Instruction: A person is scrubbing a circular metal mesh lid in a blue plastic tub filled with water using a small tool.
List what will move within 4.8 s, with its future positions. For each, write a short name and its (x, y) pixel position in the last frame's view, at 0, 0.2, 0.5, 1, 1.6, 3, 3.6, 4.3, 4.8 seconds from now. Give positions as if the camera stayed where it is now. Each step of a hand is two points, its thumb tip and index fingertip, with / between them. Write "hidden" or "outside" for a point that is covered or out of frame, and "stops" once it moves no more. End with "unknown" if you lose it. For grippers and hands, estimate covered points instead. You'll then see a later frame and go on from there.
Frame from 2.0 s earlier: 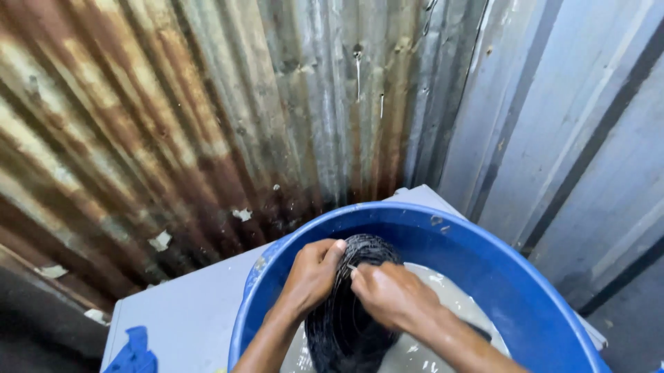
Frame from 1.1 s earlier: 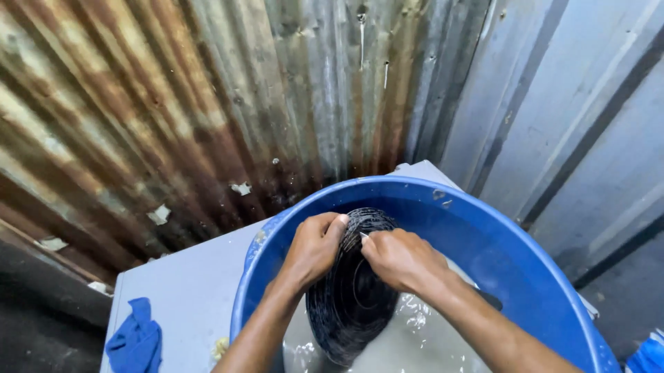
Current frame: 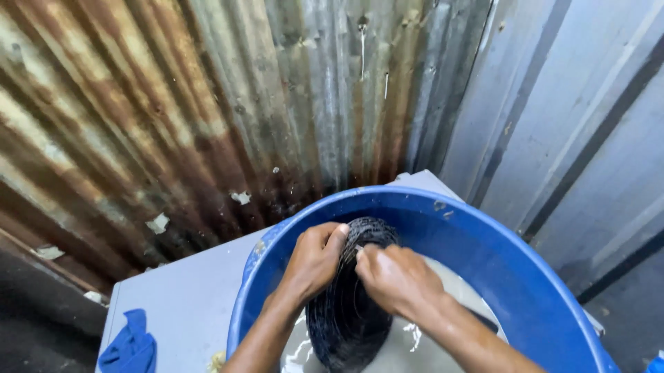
round blackened metal lid: (353, 295) (352, 297) (357, 297) (358, 308) (348, 291) (349, 289) (348, 288) (349, 285) (345, 284)
black-handled knife: (425, 287) (424, 286) (434, 291) (408, 284) (411, 280) (418, 269) (416, 274) (416, 268) (408, 287)
left hand: (341, 228)/(353, 235) (341, 229)/(351, 235) (343, 229)/(347, 235) (347, 255)/(333, 245) (330, 223)/(336, 244) (345, 244)/(341, 238) (344, 245)/(340, 239) (328, 213)/(321, 241) (325, 216)/(318, 246)
right hand: (359, 254)/(373, 273) (361, 253)/(374, 267) (399, 261)/(402, 253) (358, 253)/(350, 255) (383, 263)/(362, 230) (377, 251)/(373, 233) (372, 255)/(371, 239) (376, 252)/(371, 233) (363, 272)/(357, 247)

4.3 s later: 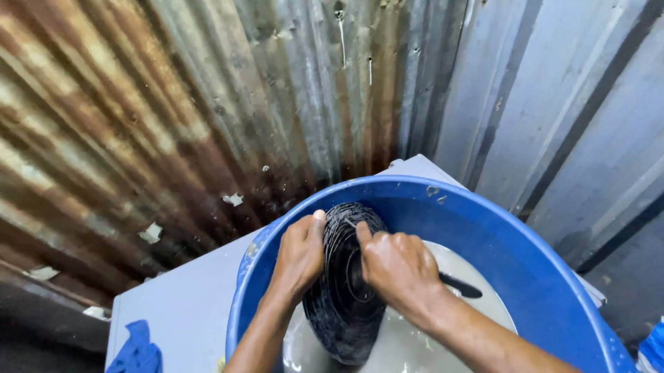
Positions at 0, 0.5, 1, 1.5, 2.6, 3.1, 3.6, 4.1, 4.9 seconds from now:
black-handled knife: (413, 260) (406, 280) (404, 279) (399, 268) (398, 280) (397, 276) (403, 264) (405, 271) (396, 287)
left hand: (318, 212)/(313, 241) (316, 216)/(311, 246) (315, 215)/(312, 245) (308, 207)/(307, 241) (310, 207)/(313, 242) (310, 210)/(306, 244) (312, 206)/(305, 243) (315, 207)/(318, 245) (299, 201)/(318, 247)
right hand: (370, 247)/(365, 228) (359, 269)/(351, 243) (358, 269)/(351, 243) (354, 261)/(347, 231) (342, 270)/(338, 244) (346, 267)/(340, 247) (354, 250)/(347, 225) (353, 258)/(347, 239) (336, 282)/(329, 259)

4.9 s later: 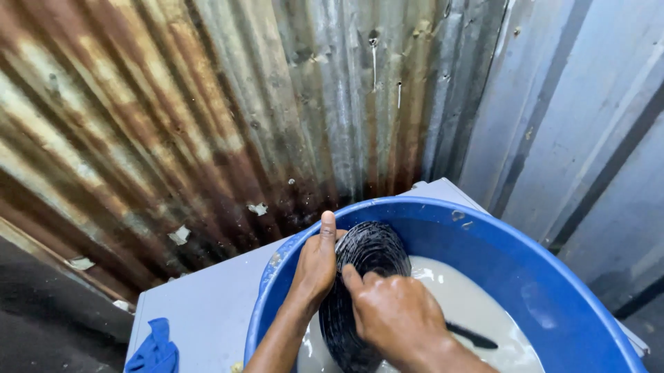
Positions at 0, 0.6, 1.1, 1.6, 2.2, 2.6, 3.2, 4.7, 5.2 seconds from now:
round blackened metal lid: (359, 297) (368, 306) (374, 314) (387, 323) (366, 317) stops
black-handled knife: (417, 307) (447, 290) (448, 291) (439, 304) (444, 295) (427, 316) (437, 309) (433, 312) (436, 303)
left hand: (327, 212)/(342, 259) (353, 276)/(339, 264) (359, 278)/(324, 271) (355, 312)/(351, 291) (353, 252)/(357, 257) (353, 254)/(353, 258) (355, 253)/(351, 250) (357, 254)/(355, 249) (358, 251)/(355, 242)
right hand: (357, 296)/(351, 272) (416, 283)/(414, 268) (406, 276)/(404, 274) (404, 283)/(398, 289) (394, 275)/(401, 283) (370, 300)/(380, 304) (378, 283)/(390, 290) (367, 288)/(383, 298) (374, 278)/(391, 289)

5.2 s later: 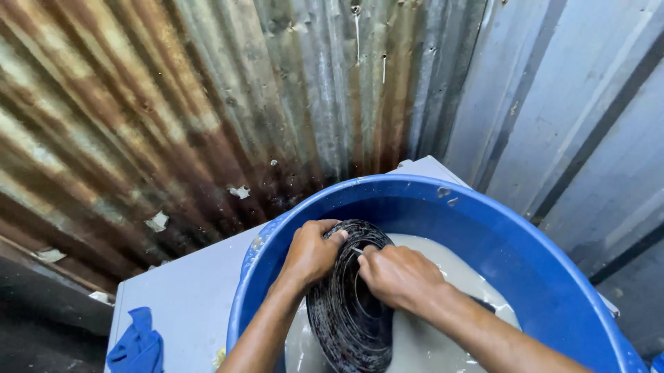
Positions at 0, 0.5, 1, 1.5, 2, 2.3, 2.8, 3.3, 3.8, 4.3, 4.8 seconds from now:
round blackened metal lid: (351, 297) (353, 294) (354, 289) (352, 288) (350, 289) (350, 286) (353, 284) (351, 285) (351, 285) (360, 291) (362, 290)
black-handled knife: (422, 280) (418, 277) (414, 279) (423, 279) (419, 277) (417, 276) (426, 267) (430, 256) (434, 259) (430, 263) (426, 267)
left hand: (344, 231)/(341, 223) (346, 228)/(342, 221) (344, 226)/(340, 217) (341, 225)/(336, 215) (333, 227)/(329, 223) (341, 226)/(327, 241) (342, 223)/(329, 241) (345, 224)/(334, 233) (346, 225)/(336, 232) (338, 254)/(323, 244) (348, 255)/(338, 240)
right hand: (361, 257)/(377, 268) (365, 252)/(373, 270) (362, 252)/(369, 270) (377, 247)/(381, 266) (408, 264)/(416, 270) (366, 242)/(378, 269) (367, 237)/(385, 264) (370, 239)/(379, 255) (371, 238)/(378, 251) (429, 276)/(434, 270) (408, 260)/(394, 252)

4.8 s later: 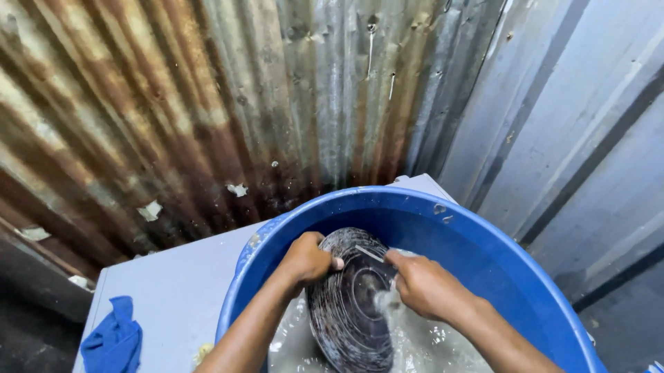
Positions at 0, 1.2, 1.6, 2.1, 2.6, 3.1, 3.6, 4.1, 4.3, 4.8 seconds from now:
black-handled knife: (417, 283) (427, 296) (438, 290) (445, 295) (438, 296) (416, 313) (413, 314) (416, 311) (421, 301) (407, 306)
left hand: (342, 263)/(333, 248) (350, 241)/(347, 245) (350, 242)/(346, 241) (351, 242)/(347, 247) (352, 241)/(350, 246) (344, 240)/(340, 249) (341, 239)/(337, 246) (341, 240)/(335, 246) (340, 239)/(332, 248) (341, 238)/(321, 250)
right hand: (401, 274)/(387, 265) (365, 269)/(381, 285) (379, 263)/(382, 277) (386, 263)/(396, 283) (376, 263)/(394, 284) (369, 283)/(374, 282) (370, 293)/(367, 287) (367, 291)/(365, 284) (363, 277)/(373, 280) (385, 285)/(376, 286)

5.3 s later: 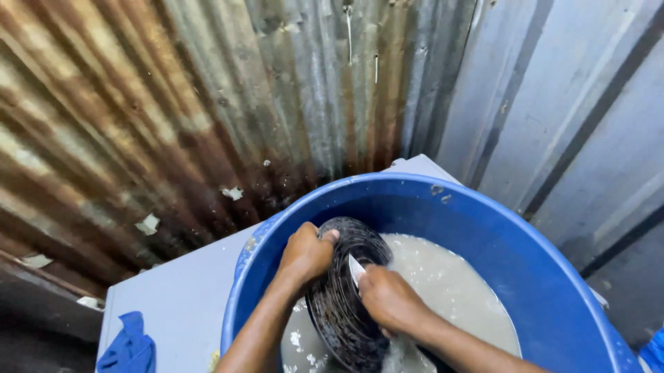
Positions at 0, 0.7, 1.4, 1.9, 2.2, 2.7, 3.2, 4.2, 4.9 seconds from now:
round blackened metal lid: (349, 295) (351, 292) (352, 286) (354, 284) (352, 282) stops
black-handled knife: (394, 320) (396, 313) (392, 313) (403, 297) (402, 302) (399, 302) (409, 295) (412, 284) (403, 284)
right hand: (363, 273)/(367, 291) (366, 260)/(363, 291) (361, 264)/(359, 287) (368, 246)/(369, 274) (366, 248)/(369, 275) (360, 248)/(367, 282) (376, 238)/(382, 265) (369, 242)/(372, 268) (358, 241)/(373, 269)

